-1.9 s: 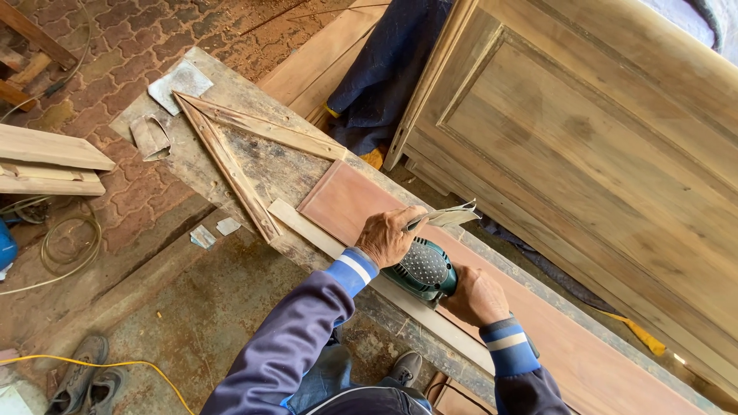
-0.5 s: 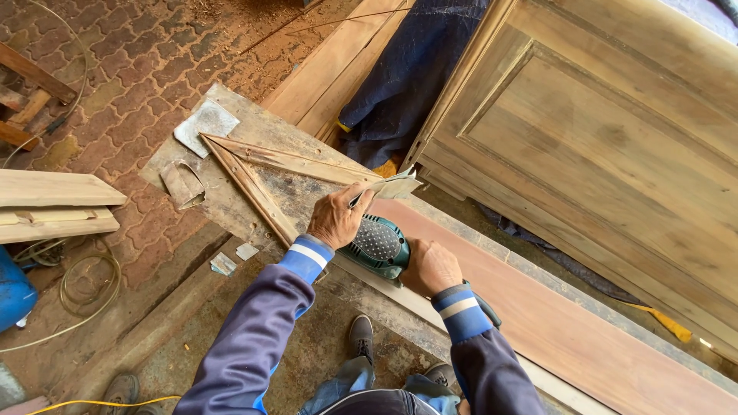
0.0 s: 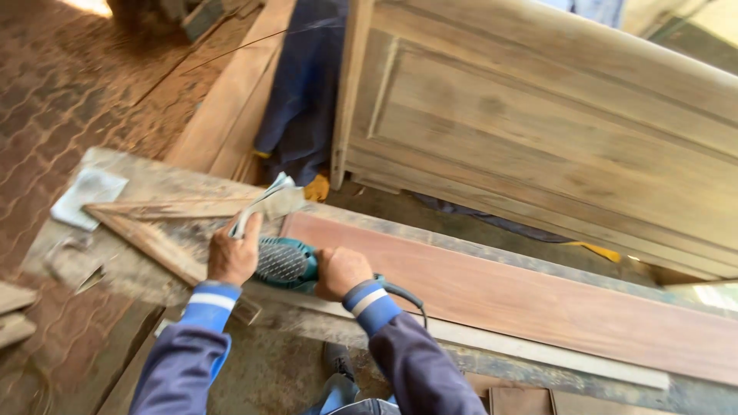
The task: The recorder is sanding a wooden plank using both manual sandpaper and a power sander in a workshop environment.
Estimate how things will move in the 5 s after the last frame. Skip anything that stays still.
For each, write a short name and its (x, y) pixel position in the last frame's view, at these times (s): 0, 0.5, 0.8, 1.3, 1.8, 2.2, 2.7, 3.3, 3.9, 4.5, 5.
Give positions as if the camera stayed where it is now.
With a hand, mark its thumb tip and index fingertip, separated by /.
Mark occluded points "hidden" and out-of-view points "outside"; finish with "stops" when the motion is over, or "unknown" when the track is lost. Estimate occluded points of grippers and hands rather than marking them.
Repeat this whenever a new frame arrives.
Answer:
teal power sander: (283, 263) (423, 294) (593, 315) (690, 324) (659, 304) (627, 292) (587, 276) (538, 264) (487, 254) (428, 244) (374, 235)
folded sandpaper sheets: (272, 202) (424, 234) (621, 265) (720, 283) (689, 262) (652, 247) (604, 229) (551, 216) (498, 204) (437, 192) (379, 180)
left hand: (257, 216)/(258, 215) (401, 256)/(403, 244) (592, 272)/(591, 267) (691, 288)/(689, 281) (659, 277)/(654, 266) (623, 266)/(619, 251) (577, 252)/(573, 238) (525, 236)/(523, 226) (473, 223)/(472, 211) (413, 210)/(412, 198) (359, 195)/(356, 190)
right hand: (321, 276)/(321, 265) (456, 317)/(455, 298) (620, 338)/(610, 320) (699, 349)/(685, 318) (673, 329)/(666, 309) (642, 314)/(631, 292) (605, 299)/(598, 279) (559, 286)/(552, 267) (511, 276)/(506, 257) (454, 265)/(447, 244) (402, 253)/(395, 234)

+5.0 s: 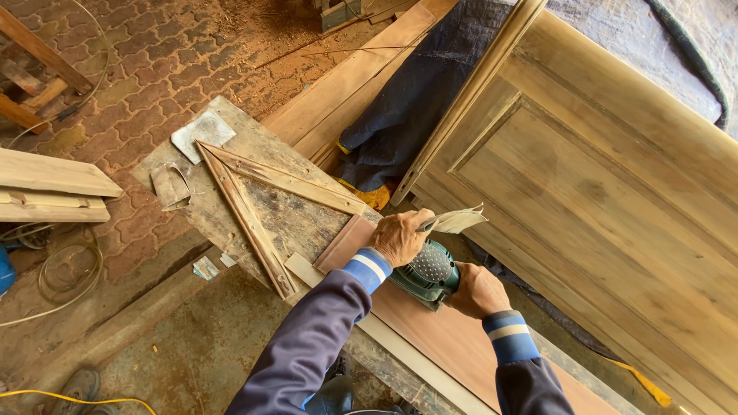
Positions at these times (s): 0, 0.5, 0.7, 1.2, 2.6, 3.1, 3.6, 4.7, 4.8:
teal power sander: (427, 269) (389, 234) (381, 226) (381, 226) (601, 401) outside outside outside outside
folded sandpaper sheets: (454, 220) (416, 184) (405, 177) (405, 174) (652, 359) outside outside outside outside
left hand: (429, 226)/(427, 220) (391, 191)/(390, 185) (380, 181)/(380, 175) (383, 179)/(380, 174) (616, 354)/(615, 349) outside outside outside outside
right hand: (447, 298)/(447, 276) (407, 265)/(408, 244) (399, 255)/(401, 238) (400, 253)/(400, 237) outside/(611, 408) outside outside outside outside

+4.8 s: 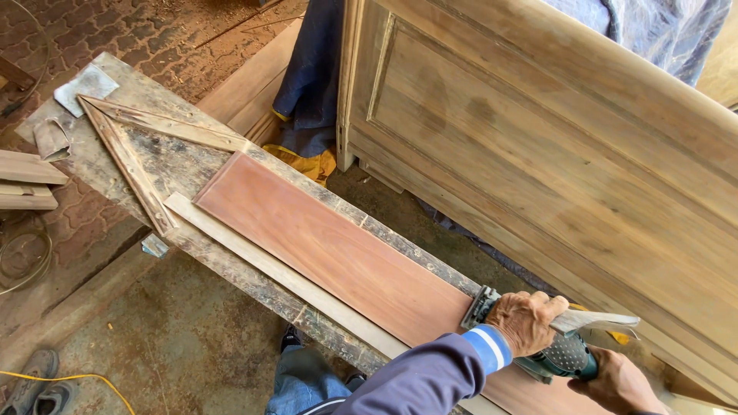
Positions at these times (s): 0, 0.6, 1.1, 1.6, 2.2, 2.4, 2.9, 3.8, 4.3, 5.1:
teal power sander: (560, 352) (498, 310) (435, 271) (367, 233) (287, 185) (268, 170) (240, 151) (244, 203) (498, 387) outside
folded sandpaper sheets: (593, 319) (525, 275) (456, 225) (382, 182) (302, 134) (283, 119) (257, 101) (263, 145) (531, 333) outside
left hand: (562, 321)/(562, 305) (492, 273)/(493, 261) (426, 234)/(423, 228) (357, 194)/(358, 182) (279, 138)/(279, 138) (262, 123)/(261, 127) (233, 106)/(236, 105) (242, 154)/(242, 159) (494, 338)/(498, 328) outside/(627, 411)
right hand: (573, 385)/(577, 364) (513, 343)/(518, 322) (451, 301)/(458, 281) (386, 263)/(392, 241) (303, 212)/(315, 195) (284, 196)/(294, 180) (255, 174)/(266, 160) (284, 220)/(287, 220) outside/(527, 393) outside

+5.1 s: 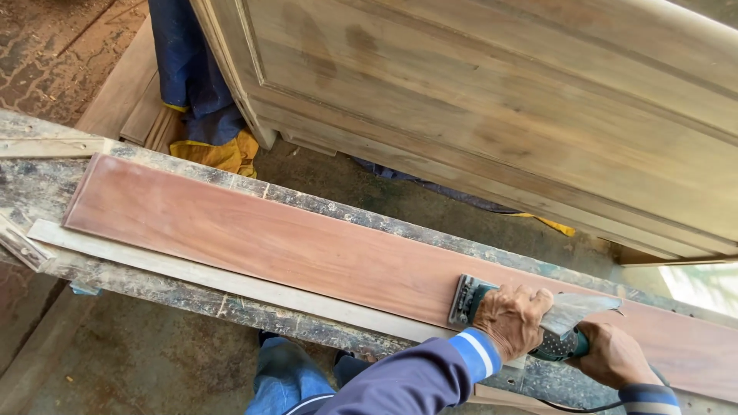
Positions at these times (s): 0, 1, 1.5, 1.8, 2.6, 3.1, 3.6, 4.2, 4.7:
teal power sander: (553, 342) (468, 315) (423, 295) (387, 278) (275, 236) (198, 214) (125, 199) (48, 203) (181, 234)
folded sandpaper sheets: (577, 309) (480, 282) (428, 254) (392, 233) (269, 183) (189, 158) (123, 142) (47, 145) (191, 176)
left hand: (534, 314)/(544, 294) (451, 294)/(452, 274) (401, 268)/(398, 257) (364, 249)/(361, 238) (245, 202)/(243, 188) (165, 176)/(163, 170) (94, 157)/(95, 156) (19, 167)/(29, 163) (165, 189)/(169, 184)
right hand: (565, 358)/(575, 344) (488, 334)/(489, 306) (446, 318)/(449, 292) (415, 301)/(419, 279) (307, 259)/(312, 238) (233, 238)/(237, 216) (158, 217)/(160, 201) (95, 219)/(104, 209) (220, 267)/(224, 249)

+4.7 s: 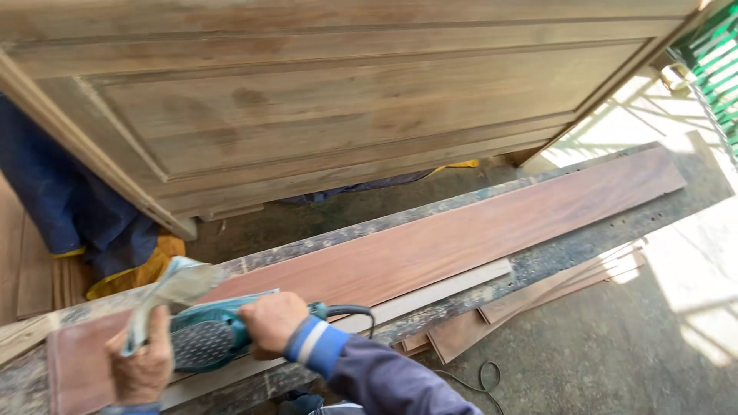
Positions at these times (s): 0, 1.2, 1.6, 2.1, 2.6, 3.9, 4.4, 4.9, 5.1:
teal power sander: (204, 340) (534, 242) (529, 247) (521, 253) (499, 257) (426, 268) (392, 276) (353, 289) (327, 297)
folded sandpaper sheets: (179, 287) (537, 197) (534, 213) (523, 216) (500, 221) (422, 224) (384, 230) (328, 237) (296, 247)
left hand: (163, 312)/(161, 307) (518, 206)/(512, 221) (514, 229)/(514, 221) (505, 237)/(503, 228) (482, 238)/(480, 231) (408, 247)/(406, 234) (368, 255)/(363, 247) (317, 272)/(311, 265) (287, 281)/(281, 274)
right hand: (259, 342)/(252, 326) (555, 246)/(533, 230) (551, 246)/(528, 237) (541, 253)/(523, 244) (520, 257)/(504, 248) (451, 272)/(440, 254) (424, 276)/(408, 261) (384, 289)/(373, 274) (362, 295)/(353, 280)

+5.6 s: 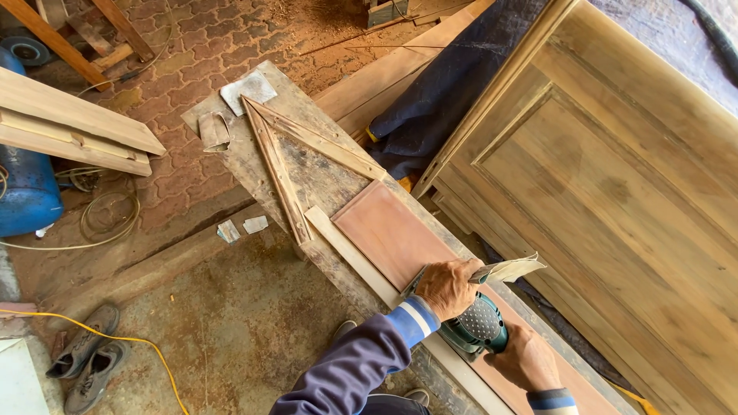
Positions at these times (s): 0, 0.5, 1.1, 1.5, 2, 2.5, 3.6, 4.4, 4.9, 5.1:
teal power sander: (474, 322) (427, 282) (381, 239) (367, 225) (375, 227) (360, 225) (603, 406) (569, 357) (524, 308) (498, 285)
folded sandpaper sheets: (510, 269) (464, 231) (415, 188) (399, 174) (409, 177) (389, 172) (660, 356) (615, 302) (565, 264) (538, 242)
left hand: (476, 277)/(474, 273) (434, 233)/(431, 233) (387, 196)/(397, 187) (368, 182)/(378, 170) (374, 185)/(387, 174) (364, 178)/(369, 169) (622, 355)/(611, 353) (579, 309)/(572, 304) (534, 271)/(528, 261) (509, 247)/(503, 239)
right hand: (489, 357)/(496, 341) (445, 315)/(450, 297) (391, 263)/(400, 251) (378, 250)/(386, 237) (382, 251)/(393, 243) (375, 254)/(382, 237) outside (576, 395)/(578, 376) (533, 344)/(540, 327) (505, 319)/(515, 303)

